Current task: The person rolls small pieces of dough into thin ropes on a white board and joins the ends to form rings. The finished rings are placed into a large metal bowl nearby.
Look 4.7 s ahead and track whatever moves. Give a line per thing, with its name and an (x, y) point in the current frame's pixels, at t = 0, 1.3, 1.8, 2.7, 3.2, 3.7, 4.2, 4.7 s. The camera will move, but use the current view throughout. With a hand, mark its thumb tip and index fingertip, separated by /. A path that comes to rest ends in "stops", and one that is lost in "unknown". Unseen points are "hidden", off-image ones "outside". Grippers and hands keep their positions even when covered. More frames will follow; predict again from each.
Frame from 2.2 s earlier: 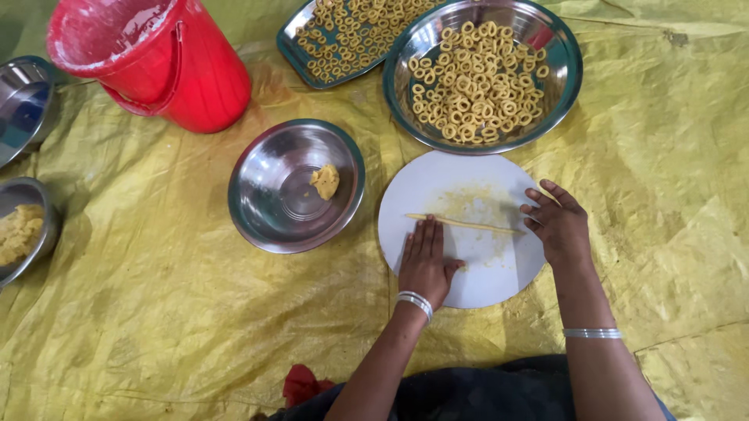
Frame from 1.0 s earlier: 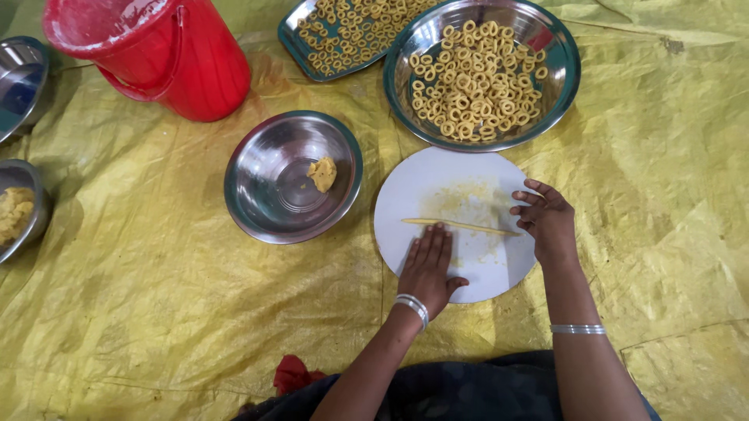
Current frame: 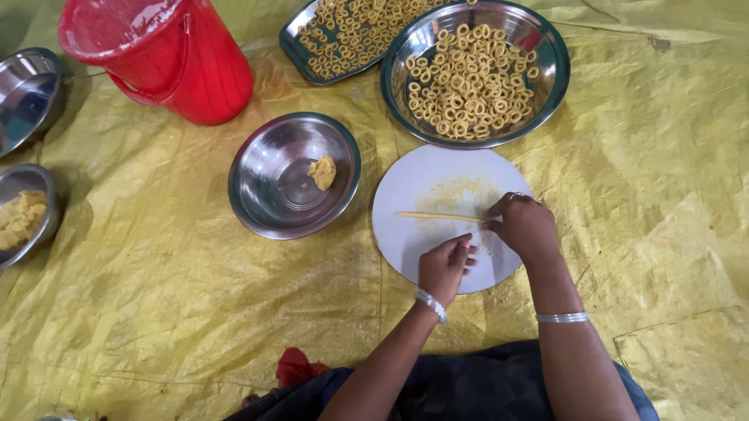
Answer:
yellow dough rope: (451, 216) (463, 205) (457, 199) (457, 193) (455, 191) (458, 193) stops
small dough ring: hidden hidden hidden hidden (454, 227) (437, 224) hidden hidden
left hand: (467, 242)/(472, 238) (456, 200)/(456, 182) (454, 195)/(454, 190) (457, 211)/(444, 182) (453, 217)/(446, 196) (437, 228)/(443, 202) (467, 108)/(454, 97) (454, 230)/(462, 243)
right hand: (484, 228)/(492, 216) (483, 198)/(483, 185) (467, 209)/(467, 198) (470, 213)/(473, 199) (462, 221)/(456, 210) (463, 214)/(462, 205) (457, 227)/(455, 220) (457, 213)/(458, 203)

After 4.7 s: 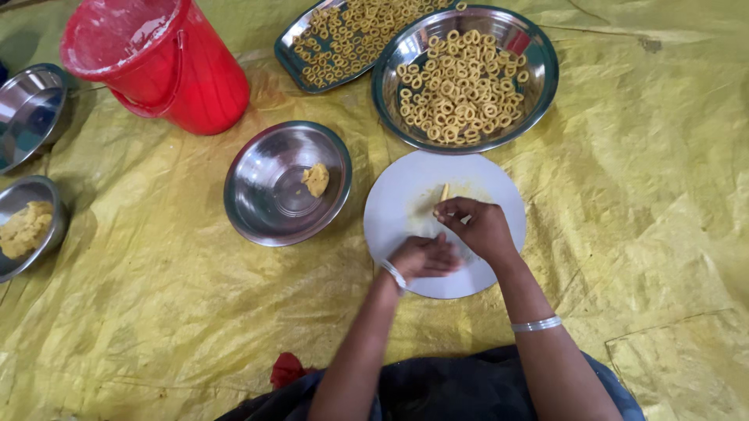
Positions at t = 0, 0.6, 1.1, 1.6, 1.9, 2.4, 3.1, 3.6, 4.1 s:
yellow dough rope: (445, 196) (440, 199) (445, 214) (446, 219) (447, 220) (448, 221) (450, 222) (451, 228) (444, 228)
left hand: (441, 234)/(451, 247) (435, 203)/(437, 200) (439, 205)/(442, 210) (440, 213)/(428, 197) (439, 218)/(428, 202) (435, 220)/(425, 204) (431, 231)/(433, 206) (443, 132)/(432, 113) (436, 235)/(443, 217)
right hand: (441, 218)/(441, 208) (452, 209)/(452, 201) (450, 211)/(454, 199) (445, 217)/(450, 205) (452, 209)/(442, 199) (446, 228)/(438, 217) (455, 213)/(447, 206) (451, 219)/(446, 211) (455, 219)/(455, 204)

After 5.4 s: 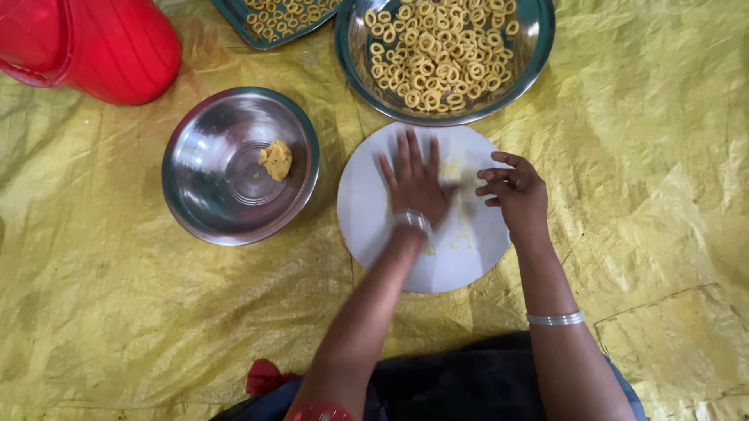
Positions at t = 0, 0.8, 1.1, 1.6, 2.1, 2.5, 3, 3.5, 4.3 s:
yellow dough rope: hidden hidden hidden hidden hidden (407, 221) (403, 217) (398, 213) (445, 184)
left hand: (460, 185)/(430, 139) (473, 232)/(448, 179) (455, 201)/(422, 154) (455, 229)/(419, 188) (470, 167)/(433, 125) (478, 272)/(449, 211) (475, 188)/(449, 139) (478, 236)/(464, 185) (457, 207)/(428, 162)
right hand: (491, 180)/(495, 158) (490, 183)/(496, 157) (490, 179)/(497, 157) (488, 179)/(498, 157) (494, 180)/(502, 155) (497, 175)/(510, 155) (494, 177)/(508, 157) (491, 180)/(506, 158) (490, 182)/(502, 160)

